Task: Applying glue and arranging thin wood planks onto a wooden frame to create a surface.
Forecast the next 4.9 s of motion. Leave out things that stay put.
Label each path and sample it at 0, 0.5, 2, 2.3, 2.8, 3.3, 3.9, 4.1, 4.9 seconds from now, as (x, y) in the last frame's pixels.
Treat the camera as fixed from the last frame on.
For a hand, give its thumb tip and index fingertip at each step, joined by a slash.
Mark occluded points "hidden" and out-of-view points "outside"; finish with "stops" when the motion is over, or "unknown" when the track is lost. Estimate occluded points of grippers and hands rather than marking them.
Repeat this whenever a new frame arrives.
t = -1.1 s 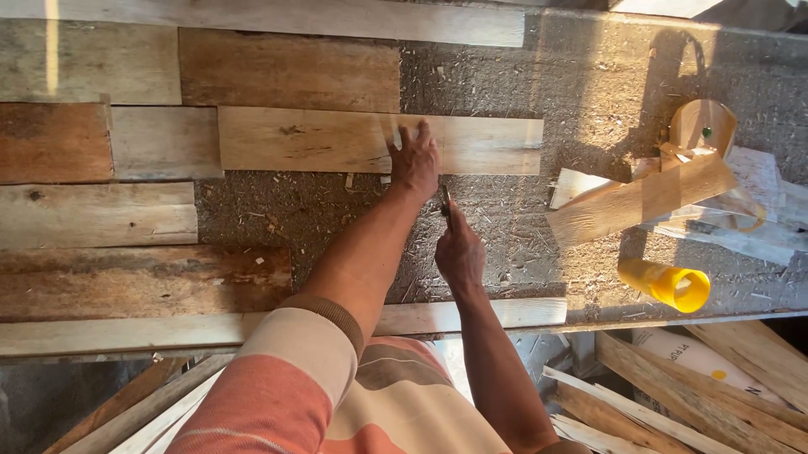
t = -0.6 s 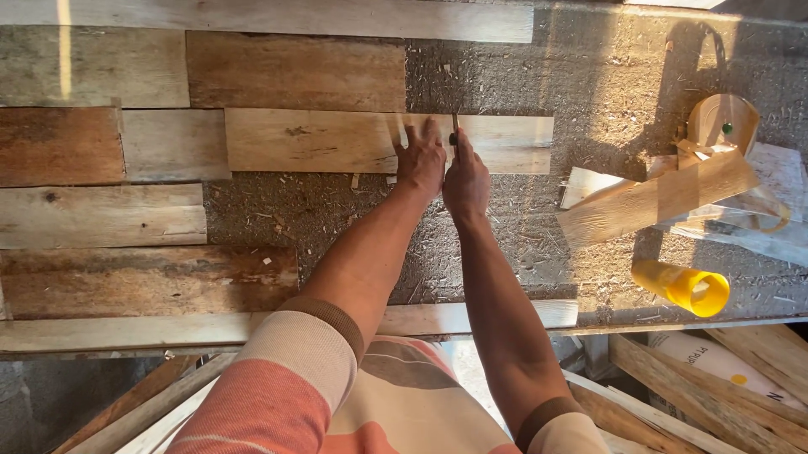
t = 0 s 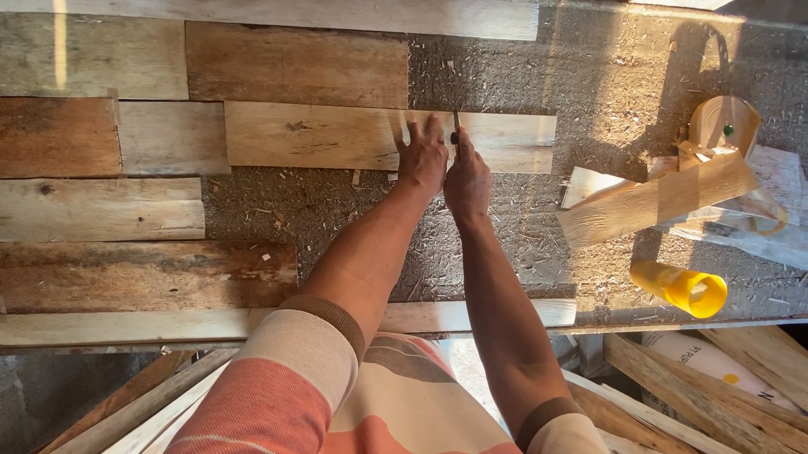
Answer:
red utility knife: (457, 135) (459, 130) (453, 151) (453, 134) (455, 135) (456, 150) (457, 221) (481, 243) (488, 245)
left hand: (423, 171)/(434, 139) (436, 170)/(433, 153) (422, 160)/(432, 136) (423, 167)/(430, 143) (424, 169)/(428, 140) (429, 175)/(433, 144) (426, 173)/(433, 137) (425, 167)/(434, 131) (422, 165)/(441, 122)
right hand: (457, 150)/(463, 127) (466, 143)/(460, 126) (456, 169)/(460, 146) (454, 150)/(461, 128) (458, 153)/(462, 127) (462, 163)/(456, 146) (464, 239)/(467, 227) (486, 256)/(491, 253) (555, 135)/(569, 121)

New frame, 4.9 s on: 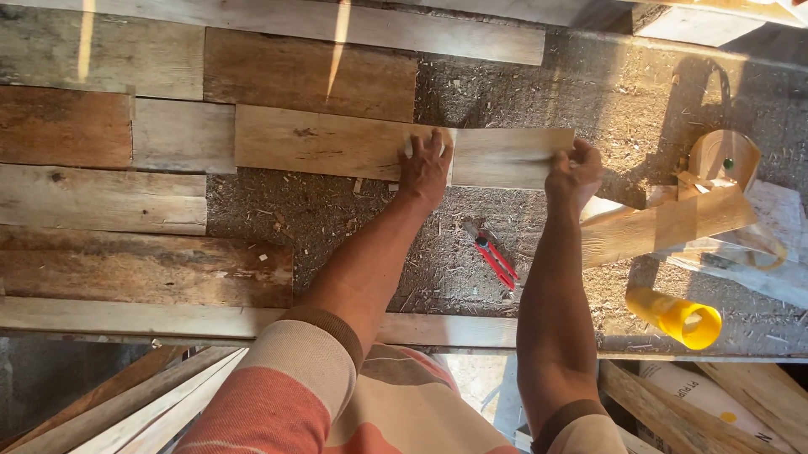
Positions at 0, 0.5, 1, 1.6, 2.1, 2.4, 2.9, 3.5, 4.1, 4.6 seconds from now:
short pale wood offcut: (511, 158) (538, 199) (533, 265) (520, 211) (535, 150) stops
long tan wood plank: (656, 226) (656, 226) (656, 226) (656, 226) (656, 226) (656, 226) (680, 203) (360, 275) (370, 261) (401, 235)
left hand: (429, 179)/(449, 139) (430, 177)/(442, 139) (440, 170)/(433, 132) (410, 274)/(402, 247) (376, 322)/(374, 294) (375, 319)/(372, 293) (373, 319)/(369, 294) (403, 267)/(398, 251) (393, 260)/(390, 242) (353, 237)/(350, 228)
right hand: (559, 154)/(574, 142) (588, 218)/(598, 212) (586, 283)/(592, 282) (555, 236)/(550, 221) (543, 209)/(549, 201) (569, 265)/(596, 266) (564, 259)/(570, 256) (476, 294)/(471, 291) (485, 274)/(481, 258) (510, 261)/(513, 250)

